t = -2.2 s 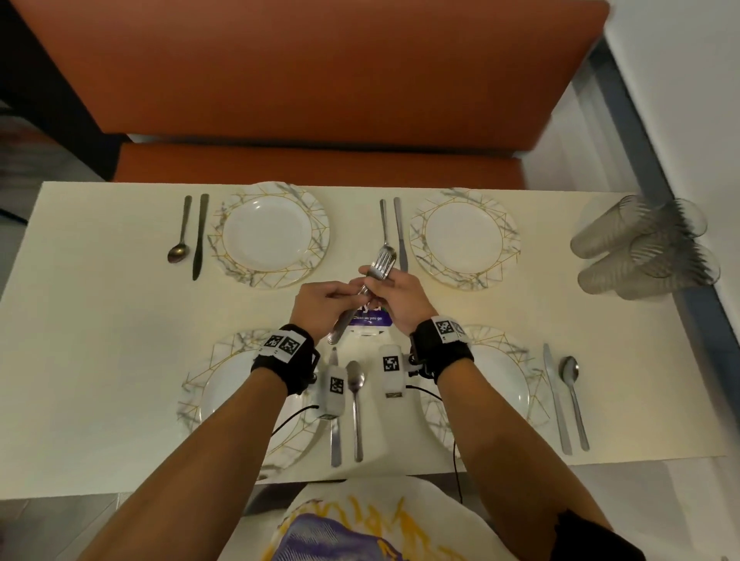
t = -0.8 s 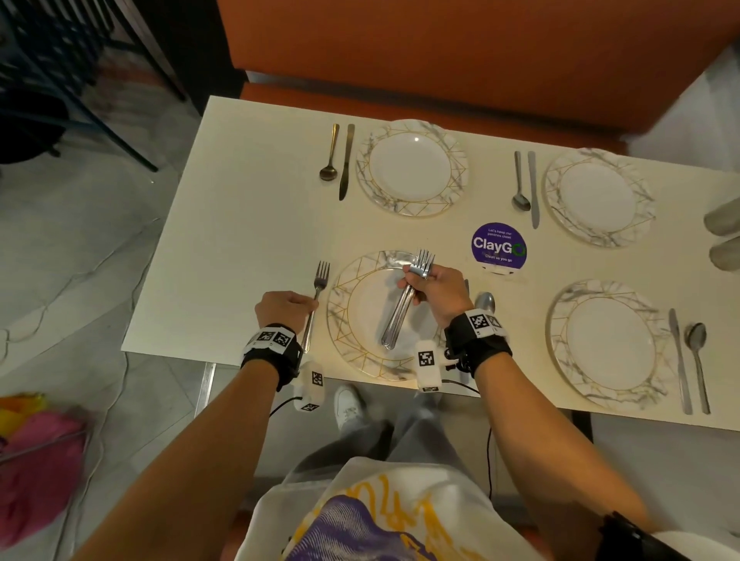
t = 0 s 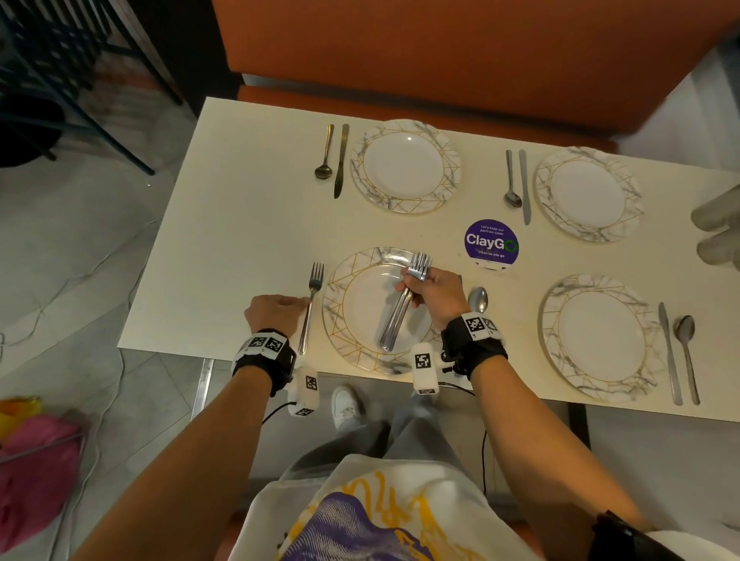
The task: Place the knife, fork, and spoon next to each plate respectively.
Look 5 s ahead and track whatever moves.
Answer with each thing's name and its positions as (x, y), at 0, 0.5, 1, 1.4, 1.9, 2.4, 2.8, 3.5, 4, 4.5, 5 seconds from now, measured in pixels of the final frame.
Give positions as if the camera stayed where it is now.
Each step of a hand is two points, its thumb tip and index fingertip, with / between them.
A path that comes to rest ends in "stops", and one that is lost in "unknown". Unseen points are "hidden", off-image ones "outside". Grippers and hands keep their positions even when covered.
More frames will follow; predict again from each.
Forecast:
silver fork: (404, 301) (448, 300) (535, 302) (542, 299) (520, 333) (525, 338) stops
silver fork: (404, 301) (447, 300) (531, 304) (560, 303) (568, 324) (571, 331) (564, 321) (554, 250) (594, 238) (651, 207) (634, 213)
silver fork: (404, 301) (451, 300) (543, 303) (574, 302) (582, 323) (585, 331) (578, 321) (571, 253) (615, 237) (653, 206) (619, 213)
left hand: (305, 294)/(298, 301) (420, 269)/(417, 274) (551, 297)/(540, 290) (551, 297)/(549, 296) (523, 328)/(531, 330) (530, 329)/(531, 336) (556, 298)/(547, 307) (564, 251)/(548, 238) (611, 221)/(600, 219) (657, 185)/(643, 187) (622, 191)/(615, 194)
right hand: (406, 278)/(402, 273) (457, 275)/(452, 275) (547, 272)/(544, 287) (571, 275)/(569, 280) (584, 292)/(577, 294) (592, 301)/(584, 307) (582, 289)/(576, 294) (600, 267)/(600, 262) (618, 255)/(623, 255) (669, 219)/(674, 216) (651, 220)/(648, 221)

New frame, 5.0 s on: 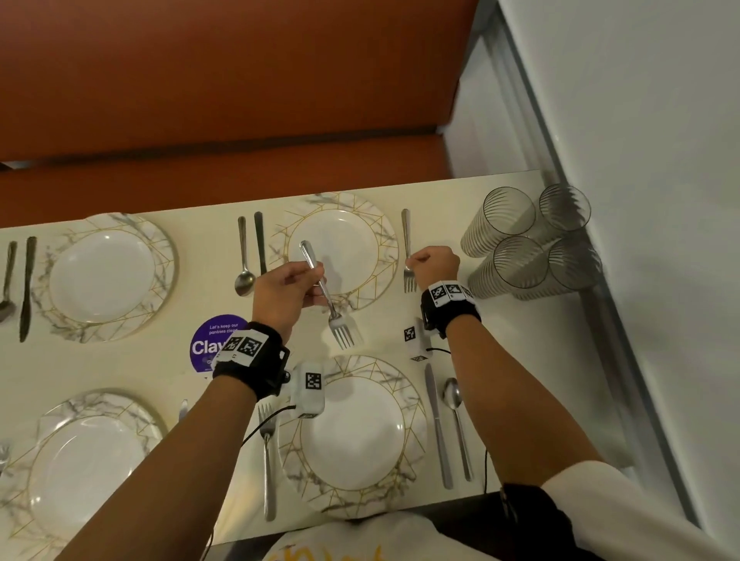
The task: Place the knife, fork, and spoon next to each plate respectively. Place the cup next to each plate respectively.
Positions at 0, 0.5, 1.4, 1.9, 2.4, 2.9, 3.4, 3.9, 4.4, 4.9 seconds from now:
silver fork: (408, 249) (405, 237) stops
silver fork: (326, 295) (322, 298) (310, 295) (237, 309) (170, 266) (190, 258) (185, 259) stops
left hand: (319, 271)/(320, 271) (314, 274)/(315, 275) (296, 275)/(301, 276) (219, 287)/(225, 289) (114, 323)/(127, 322) (96, 350)/(106, 347) (99, 345)/(109, 343) (99, 347)/(108, 344) (109, 343)/(122, 340) (216, 338)/(229, 335)
right hand: (411, 263)/(411, 264) (410, 247)/(410, 252) (406, 238)/(405, 240) (240, 318)/(243, 318) (166, 278)/(169, 277) (191, 270)/(194, 267) (183, 272)/(187, 267) (179, 274)/(186, 270) (185, 281)/(177, 281) (272, 309)/(259, 305)

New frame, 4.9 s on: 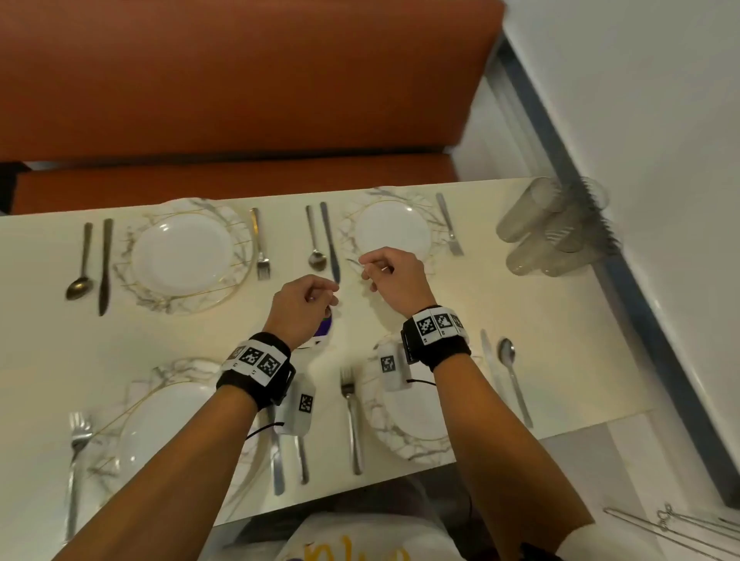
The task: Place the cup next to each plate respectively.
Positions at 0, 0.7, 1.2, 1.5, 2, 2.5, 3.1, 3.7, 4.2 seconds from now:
ribbed clear glass: (540, 246) (540, 246) (546, 244) (547, 249) (488, 255) (267, 289) (128, 323) (123, 315) (92, 308)
ribbed clear glass: (580, 248) (580, 248) (574, 242) (570, 243) (546, 266) (342, 282) (205, 312) (221, 312) (237, 325)
left hand: (323, 294)/(335, 291) (572, 237)/(579, 215) (551, 258)/(584, 215) (556, 263)/(582, 210) (513, 272)/(500, 214) (292, 304)/(243, 251) (144, 337)/(69, 298) (150, 337)/(106, 314) (126, 331)/(81, 306)
right hand: (374, 267)/(362, 263) (614, 239)/(601, 218) (590, 250)/(614, 205) (582, 249)/(615, 209) (553, 266)/(581, 237) (330, 307)/(354, 252) (169, 345)/(187, 283) (186, 347)/(206, 291) (204, 361)/(219, 303)

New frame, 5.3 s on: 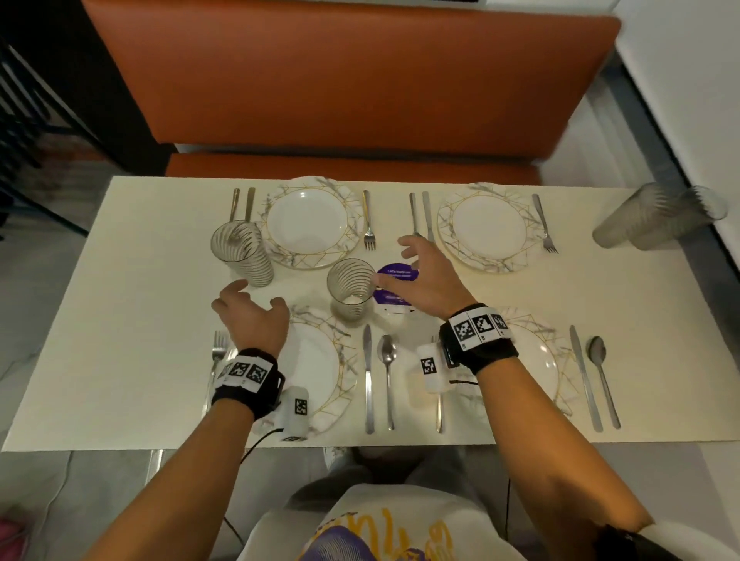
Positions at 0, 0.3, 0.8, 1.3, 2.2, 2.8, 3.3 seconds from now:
ribbed clear glass: (630, 215) (630, 215) (630, 215) (635, 211) (508, 252) (466, 261) (465, 260)
ribbed clear glass: (678, 217) (678, 217) (678, 217) (663, 216) (559, 260) (558, 285) (564, 291)
left hand: (276, 305)/(246, 287) (412, 244)/(410, 225) (665, 221)/(658, 205) (662, 231)/(657, 178) (551, 256)/(520, 215) (501, 276)/(469, 233) (500, 275)/(466, 232)
right hand: (376, 278)/(399, 242) (508, 259)/(508, 246) (697, 219)/(699, 199) (683, 222)/(706, 180) (579, 258)/(594, 225) (569, 296)/(592, 258) (573, 302)/(601, 267)

